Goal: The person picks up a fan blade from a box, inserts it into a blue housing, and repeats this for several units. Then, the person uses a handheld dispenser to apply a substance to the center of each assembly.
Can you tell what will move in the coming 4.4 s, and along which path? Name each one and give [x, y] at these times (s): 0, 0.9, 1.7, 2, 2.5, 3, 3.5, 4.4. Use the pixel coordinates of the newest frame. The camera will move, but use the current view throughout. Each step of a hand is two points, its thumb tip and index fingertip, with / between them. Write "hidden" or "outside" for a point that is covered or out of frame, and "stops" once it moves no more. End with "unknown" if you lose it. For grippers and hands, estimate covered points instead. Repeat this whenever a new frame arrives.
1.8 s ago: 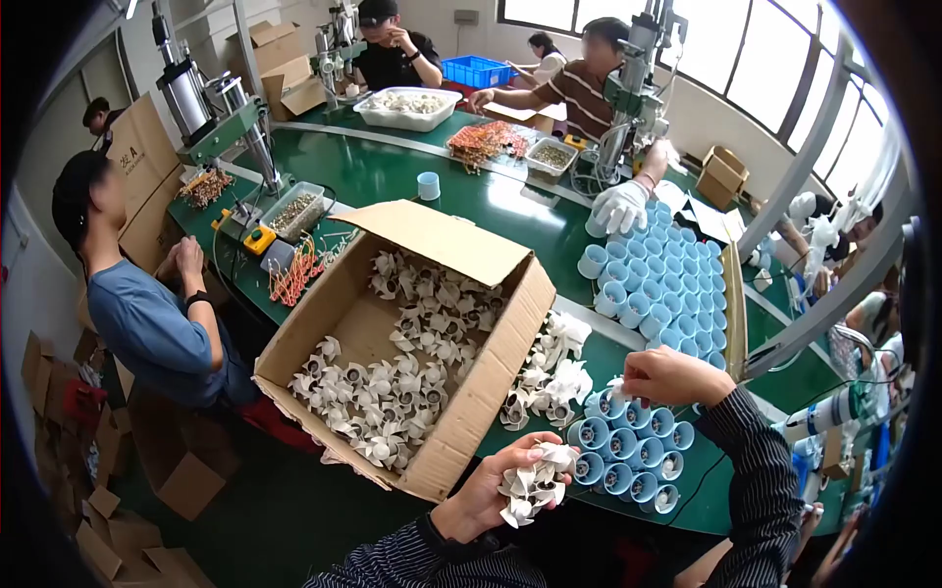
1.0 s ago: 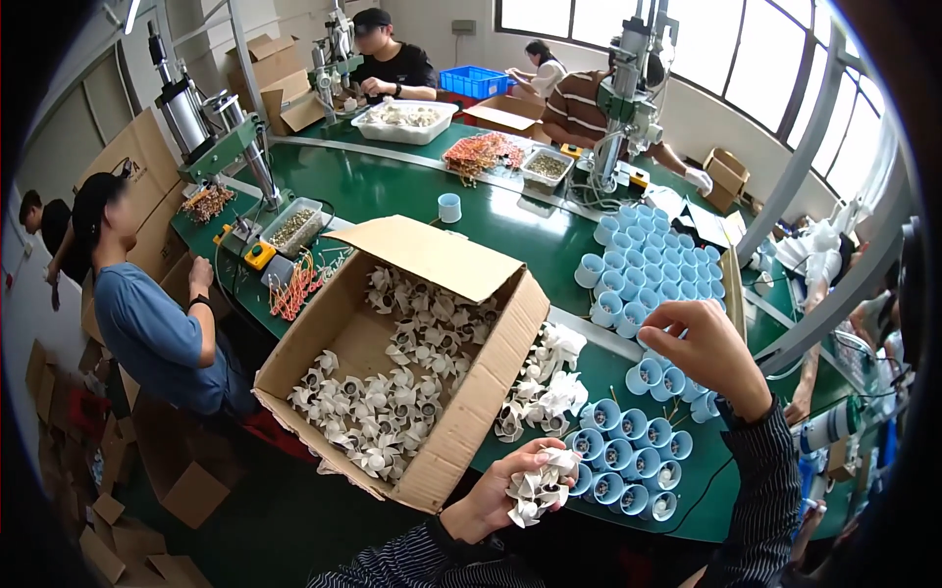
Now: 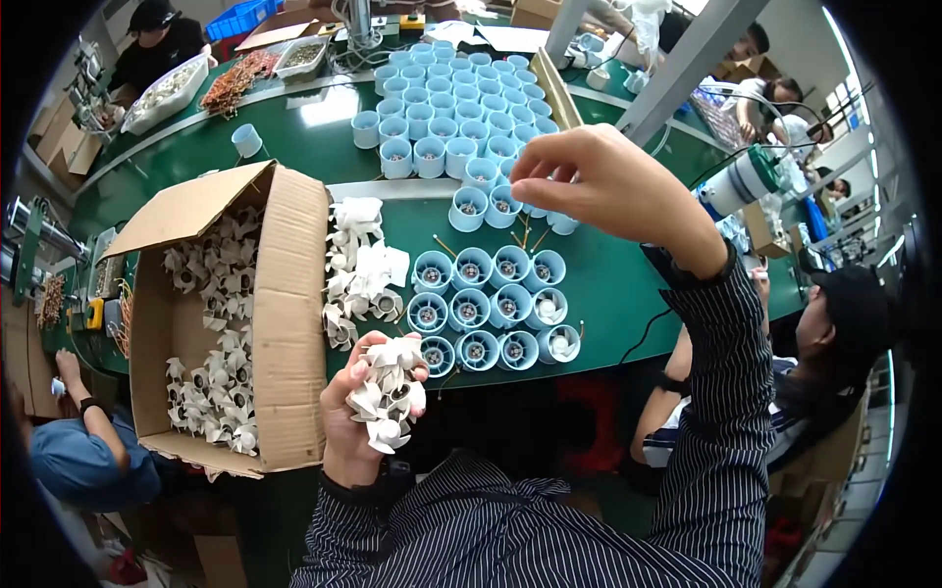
bunch of white fan blades: [389, 391] [385, 397] [420, 358] [424, 348] [430, 346] [390, 362] [419, 370] [442, 369]
white fan blade: hidden hidden hidden hidden [464, 393] [541, 339] [515, 357] hidden
left hand: [358, 366]/[382, 336] [354, 371]/[377, 341] [381, 325]/[402, 297] [387, 329]/[398, 298] [392, 330]/[400, 297] [342, 345]/[360, 309] [377, 352]/[397, 315] [406, 342]/[434, 311]
right hand: [521, 189]/[526, 183] [533, 363]/[545, 318] [463, 422]/[463, 396] [461, 385]/[467, 381] [472, 386]/[469, 393] [554, 340]/[553, 345] [532, 348]/[535, 345] [494, 392]/[485, 380]

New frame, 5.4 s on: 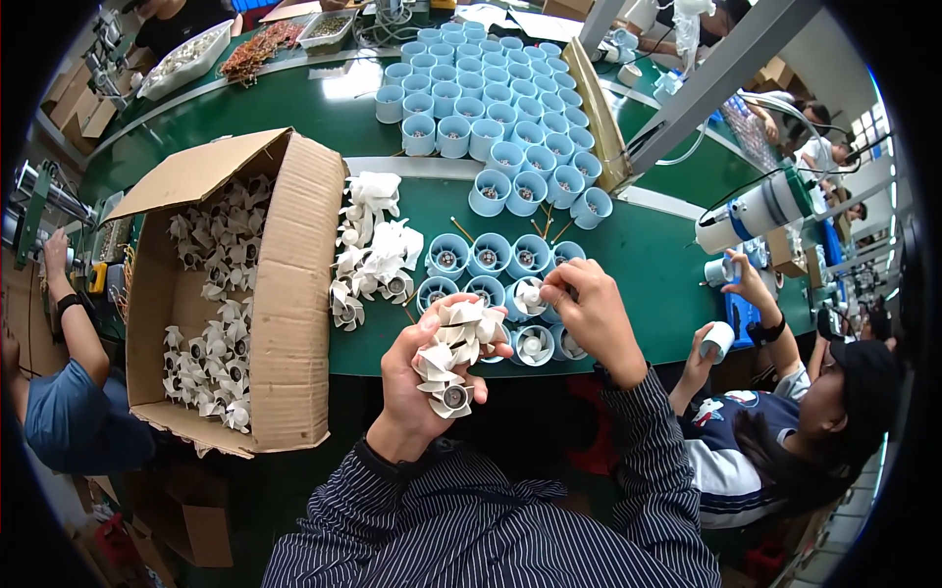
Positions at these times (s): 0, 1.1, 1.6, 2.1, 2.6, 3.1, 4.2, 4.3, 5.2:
bunch of white fan blades: [456, 354] [487, 371] [464, 373] [462, 367] [477, 363] [468, 371] [421, 439] [419, 437] [443, 435]
white fan blade: hidden [519, 326] [532, 253] stops
white fan blade: hidden hidden hidden hidden [521, 335] [597, 264] [387, 362] [385, 356] [381, 316]
left hand: [420, 316]/[472, 295] [478, 337]/[523, 313] [446, 333]/[496, 321] [443, 322]/[493, 312] [462, 319]/[499, 315] [456, 317]/[500, 315] [416, 399]/[453, 395] [413, 398]/[450, 394] [454, 401]/[485, 368]
right hand: [547, 289]/[551, 284] [531, 320]/[534, 331] [549, 248]/[554, 242] [539, 253]/[542, 244] [539, 337]/[549, 332] [608, 263]/[603, 278] [406, 346]/[413, 340] [400, 342]/[406, 336] [485, 414]/[484, 400]

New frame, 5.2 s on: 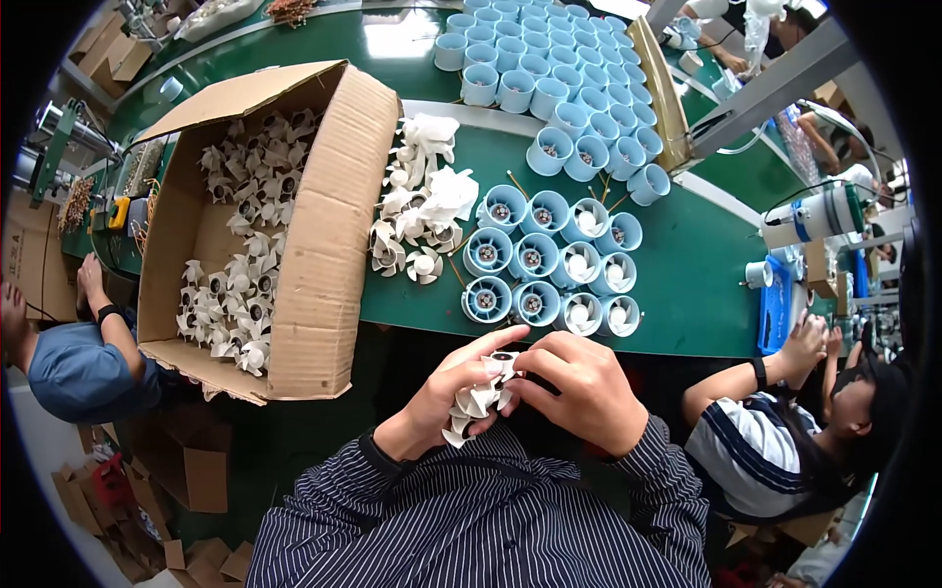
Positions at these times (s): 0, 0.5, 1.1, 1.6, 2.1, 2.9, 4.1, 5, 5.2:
bunch of white fan blades: [474, 400] [478, 415] [451, 386] [456, 385] [451, 393] [475, 397] [485, 398] [453, 397] [454, 396]
white fan blade: [503, 365] [539, 373] [619, 231] stops
white fan blade: hidden hidden hidden hidden hidden [609, 319] [537, 306] hidden hidden
left hand: [493, 363]/[525, 333] [494, 375]/[530, 348] [449, 343]/[487, 339] [462, 340]/[487, 331] [452, 341]/[484, 355] [486, 350]/[517, 362] [504, 361]/[524, 363] [454, 349]/[477, 365] [456, 349]/[477, 361]
right hand: [521, 382]/[524, 367] [560, 383]/[565, 375] [638, 225]/[641, 231] [635, 235]/[638, 232] [616, 243]/[624, 233] [610, 321]/[610, 326] [550, 304]/[551, 299] [511, 291]/[517, 287] [509, 288]/[515, 285]

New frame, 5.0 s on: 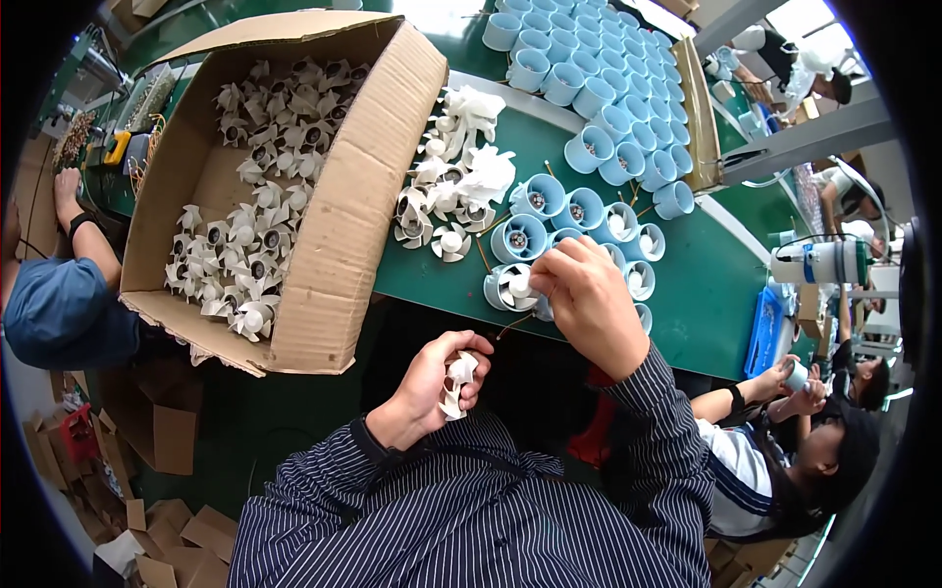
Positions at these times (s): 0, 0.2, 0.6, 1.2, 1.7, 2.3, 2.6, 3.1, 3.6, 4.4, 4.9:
white fan blade: hidden hidden [474, 356] [471, 343] [551, 303] [566, 253] stops
white fan blade: hidden hidden hidden hidden [459, 404] [497, 378] [498, 357] [516, 288] [519, 238] stops
left hand: [465, 333]/[486, 351] [467, 333]/[486, 348] [483, 362]/[495, 340] [464, 317]/[505, 338] [504, 349]/[509, 325] [493, 367]/[510, 352] [507, 374]/[511, 335] [497, 338]/[500, 299] [438, 377]/[449, 360] [275, 320]/[275, 281] [255, 294]/[257, 263]
right hand: [538, 282]/[545, 279] [537, 279]/[543, 276] [533, 282]/[538, 277] [521, 289]/[527, 287] [571, 307]/[575, 300] [582, 248]/[585, 240] [570, 262]/[571, 248] [545, 293]/[551, 280] [540, 225]/[547, 220] [530, 237]/[536, 234] [543, 247]/[548, 240]

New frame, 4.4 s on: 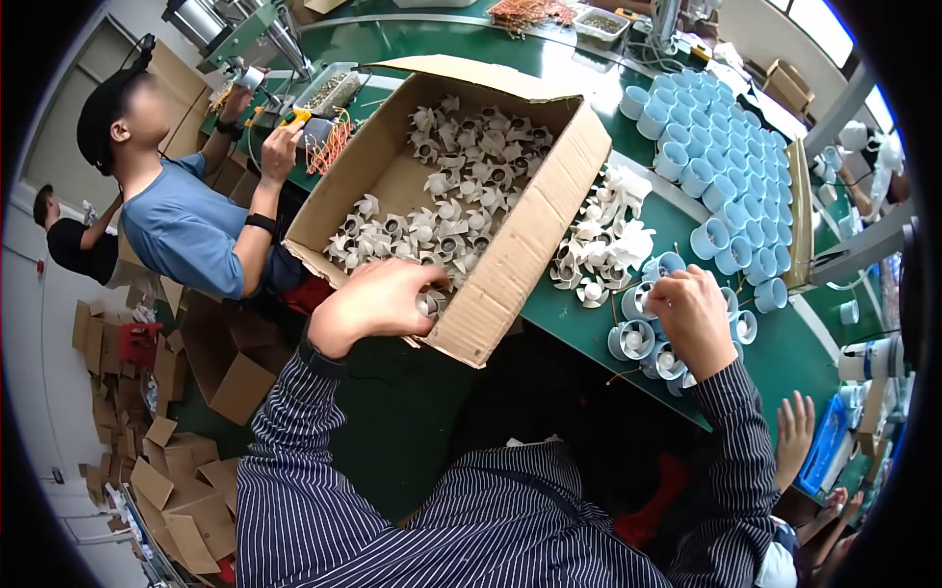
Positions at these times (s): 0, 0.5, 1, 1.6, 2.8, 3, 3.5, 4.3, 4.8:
white fan blade: hidden hidden [561, 417] [736, 334] [695, 293] stops
white fan blade: hidden [412, 263] [542, 417] [573, 405] [602, 389] [613, 378] [629, 340] [669, 273] [670, 275]
left hand: [431, 315]/[439, 285] [427, 286]/[434, 264] [570, 424]/[583, 376] [589, 421]/[599, 401] [608, 416]/[622, 382] [619, 406]/[631, 368] [628, 367]/[636, 361] [626, 367]/[629, 313] [657, 324]/[651, 269]
right hand: [654, 308]/[659, 306] [665, 313]/[669, 309] [600, 421]/[596, 402] [737, 336]/[727, 332] [708, 289]/[707, 283] [701, 298]/[702, 283] [652, 350]/[653, 336] [675, 273]/[680, 275] [698, 288]/[703, 286]

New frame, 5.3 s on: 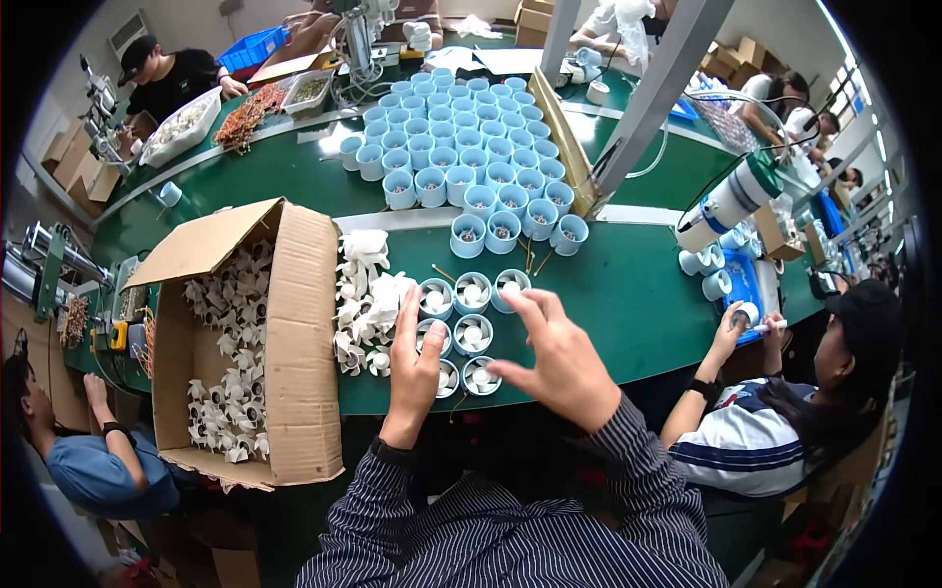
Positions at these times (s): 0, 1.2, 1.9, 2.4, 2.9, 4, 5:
white fan blade: [481, 378] [661, 329] [663, 334] [668, 313] [672, 312] hidden hidden
white fan blade: [443, 379] [643, 308] [643, 308] [645, 300] [649, 301] hidden hidden
white fan blade: [473, 335] [677, 305] [680, 308] [689, 300] [694, 303] hidden hidden
white fan blade: [434, 340] [630, 277] [630, 277] hidden hidden hidden hidden
white fan blade: [434, 300] [434, 300] [591, 284] hidden hidden hidden hidden
blue fan housing: [434, 300] [434, 300] [586, 285] hidden hidden hidden hidden
blue fan housing: [434, 340] [628, 279] [628, 279] hidden hidden hidden hidden
blue fan housing: [473, 335] [676, 306] [680, 309] [689, 301] [694, 304] hidden hidden
blue fan housing: [443, 379] [644, 310] [644, 310] [645, 303] [648, 303] hidden hidden
blue fan housing: [481, 378] [661, 330] [661, 337] [667, 315] [671, 314] hidden hidden
blue fan housing: [568, 234] [568, 234] [568, 234] [568, 234] [568, 234] [569, 233] [539, 331]
blue fan housing: [539, 219] [539, 219] [539, 219] [539, 219] [539, 219] [539, 219] [510, 305]
left hand: [437, 329]/[413, 289] [569, 320]/[547, 280] [595, 276]/[573, 256] [650, 242]/[648, 239] [631, 289]/[632, 291] [458, 380]/[462, 369] [455, 384]/[454, 362]
right hand: [491, 360]/[503, 304] [642, 339]/[675, 299] [640, 364]/[688, 327] [650, 332]/[691, 305] [655, 346]/[674, 322] [559, 258]/[562, 237] [520, 309]/[506, 288]

